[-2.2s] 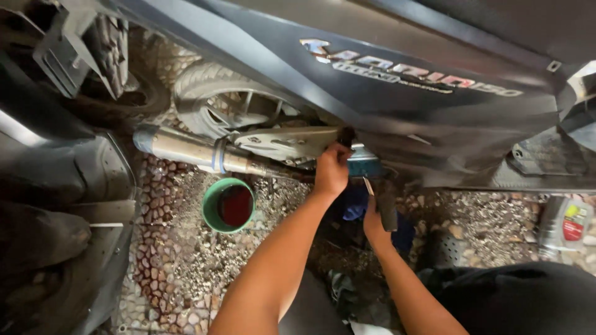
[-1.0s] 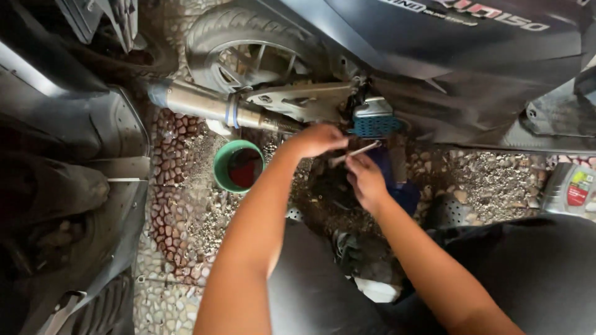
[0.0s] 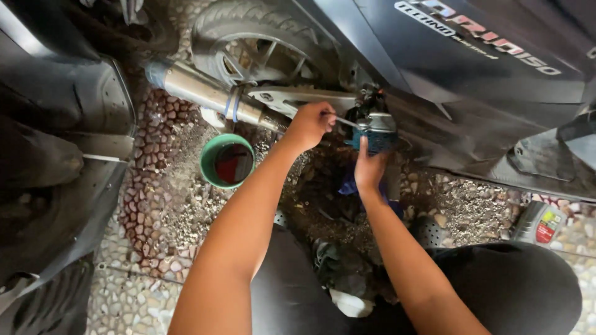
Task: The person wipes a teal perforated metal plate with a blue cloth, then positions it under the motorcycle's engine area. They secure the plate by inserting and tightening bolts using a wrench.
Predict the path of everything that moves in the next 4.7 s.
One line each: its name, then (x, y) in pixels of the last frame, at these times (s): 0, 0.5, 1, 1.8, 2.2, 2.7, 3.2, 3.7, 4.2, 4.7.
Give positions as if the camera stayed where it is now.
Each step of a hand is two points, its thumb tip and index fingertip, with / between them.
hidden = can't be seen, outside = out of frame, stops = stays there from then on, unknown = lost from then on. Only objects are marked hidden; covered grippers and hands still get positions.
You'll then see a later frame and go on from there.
silver metal wrench: (343, 121) (347, 114) (343, 125) (349, 125) (355, 107) (354, 114) (348, 121) (345, 124) (347, 122) (349, 121)
left hand: (330, 117)/(333, 118) (330, 110)/(335, 110) (323, 132)/(327, 127) (331, 131)/(338, 131) (337, 106)/(349, 95) (331, 114)/(347, 107) (343, 119)/(340, 121) (335, 124)/(337, 121) (334, 124)/(343, 117) (341, 125)/(343, 124)
right hand: (363, 137)/(377, 138) (364, 129)/(364, 144) (363, 128)/(357, 148) (367, 125)/(377, 124) (363, 123)/(370, 140) (366, 125)/(366, 140) (365, 127)/(358, 134) (366, 128)/(357, 146) (360, 129)/(363, 139) (366, 121)/(385, 131)

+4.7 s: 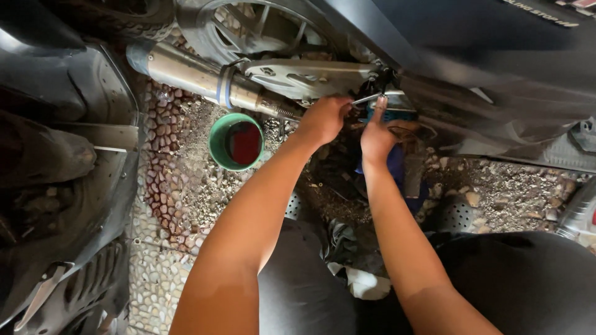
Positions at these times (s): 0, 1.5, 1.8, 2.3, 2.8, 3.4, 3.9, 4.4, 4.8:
silver metal wrench: (360, 100) (362, 104) (364, 104) (369, 78) (355, 96) (362, 103) (366, 101) (366, 92) (370, 84)
left hand: (349, 108)/(353, 106) (345, 111)/(359, 103) (352, 112)/(362, 102) (349, 89)/(362, 72) (327, 104)/(347, 92) (355, 113)/(361, 99) (352, 112)/(362, 103) (340, 99)/(352, 88) (352, 85)/(363, 72)
right hand: (381, 101)/(405, 110) (384, 103)/(377, 114) (384, 98)/(385, 108) (379, 99)/(389, 113) (378, 102)/(377, 113) (378, 97)/(379, 121) (385, 100)/(404, 119) (391, 97)/(398, 118) (387, 99)/(389, 119)

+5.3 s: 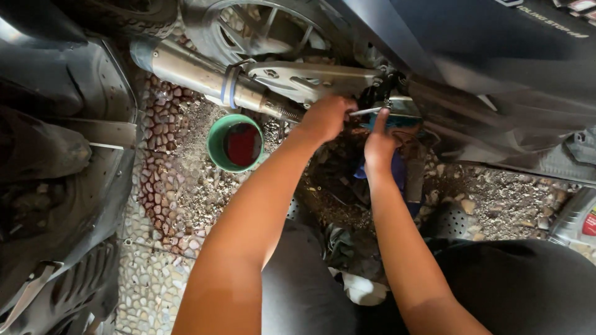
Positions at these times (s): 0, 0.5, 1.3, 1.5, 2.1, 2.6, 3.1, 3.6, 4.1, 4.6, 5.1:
silver metal wrench: (361, 112) (365, 118) (360, 95) (372, 89) (355, 102) (361, 114) (361, 116) (366, 103) (367, 91) (362, 102) (363, 115)
left hand: (340, 120)/(355, 113) (357, 127)/(363, 121) (333, 99)/(347, 87) (357, 92)/(365, 80) (330, 98)/(345, 92) (354, 117)/(364, 109) (349, 123)/(365, 111) (343, 112)/(357, 99) (343, 91)/(360, 75) (328, 103)/(348, 94) (343, 120)/(353, 114)
right hand: (384, 109)/(374, 142) (381, 104)/(372, 123) (385, 105)/(379, 112) (385, 101)/(378, 110) (370, 115)/(375, 116) (380, 113)/(374, 118) (379, 109)/(380, 123) (388, 107)/(383, 116) (387, 105)/(394, 127) (381, 109)/(385, 119) (385, 113)/(381, 123)

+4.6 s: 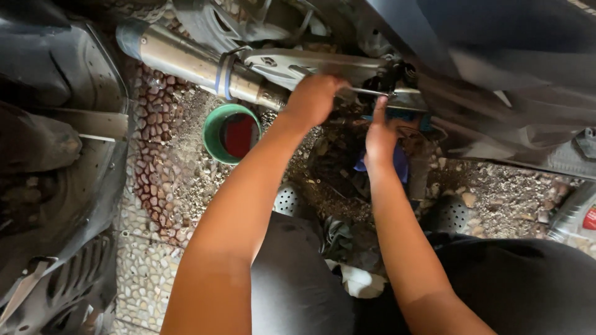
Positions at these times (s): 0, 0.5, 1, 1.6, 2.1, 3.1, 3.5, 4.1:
silver metal wrench: (363, 91) (364, 105) (381, 104) (381, 98) (387, 82) (378, 73) (381, 78) (378, 95)
left hand: (328, 93)/(349, 83) (344, 110)/(355, 105) (366, 108)/(371, 107) (359, 105)/(362, 103) (364, 84)/(371, 75) (362, 82)/(373, 64) (367, 79)/(378, 68) (339, 104)/(362, 82)
right hand: (383, 99)/(388, 109) (388, 103)/(383, 113) (402, 99)/(408, 106) (406, 98)/(419, 104) (404, 99)/(405, 101) (385, 157)/(391, 142) (397, 168)/(403, 146) (391, 150)/(413, 123)

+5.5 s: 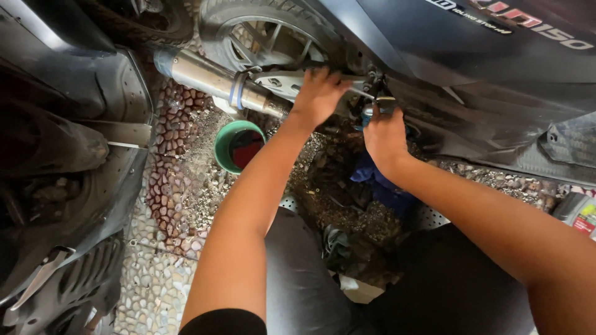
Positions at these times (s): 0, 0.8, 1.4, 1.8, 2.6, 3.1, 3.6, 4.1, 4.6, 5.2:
silver metal wrench: (359, 92) (353, 97) (358, 106) (360, 103) (359, 96) (357, 100) (358, 107) (360, 107) (363, 89) (356, 95)
left hand: (336, 94)/(348, 82) (326, 103)/(343, 94) (342, 116)/(355, 106) (343, 111)/(356, 101) (344, 101)/(356, 94) (338, 106)/(355, 94) (347, 114)/(361, 102) (349, 114)/(360, 107) (338, 94)/(345, 87) (335, 100)/(351, 91)
right hand: (377, 128)/(380, 119) (380, 126)/(377, 100) (378, 127)/(378, 100) (379, 127)/(385, 110) (378, 130)/(379, 103) (376, 130)/(379, 109) (377, 133)/(377, 105) (382, 131)/(381, 106) (374, 129)/(380, 123) (377, 129)/(372, 101)

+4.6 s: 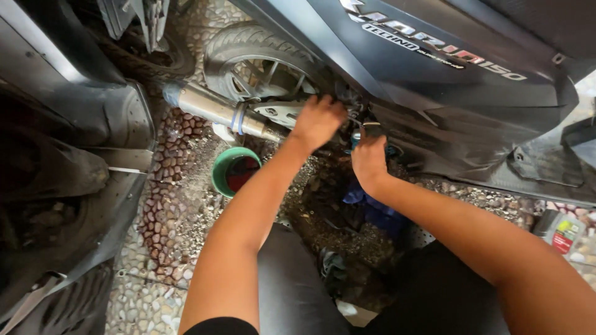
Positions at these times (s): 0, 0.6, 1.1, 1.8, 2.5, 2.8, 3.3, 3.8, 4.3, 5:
silver metal wrench: (351, 116) (345, 121) (350, 116) (343, 120) (346, 132) (348, 129) (350, 117) (349, 118) (347, 130) (336, 132)
left hand: (329, 121)/(335, 115) (326, 126)/(340, 118) (333, 120)/(346, 111) (327, 121)/(334, 116) (334, 141)/(346, 131) (331, 135)/(344, 128) (340, 119)/(346, 110) (336, 123)/(345, 116) (340, 135)/(347, 133) (326, 137)/(333, 128)
right hand: (363, 151)/(368, 146) (366, 151)/(359, 127) (362, 150)/(363, 126) (352, 153)/(360, 128) (364, 152)/(361, 127) (366, 157)/(371, 153) (362, 156)/(369, 150) (355, 158)/(359, 132) (360, 159)/(366, 152) (352, 159)/(357, 134)

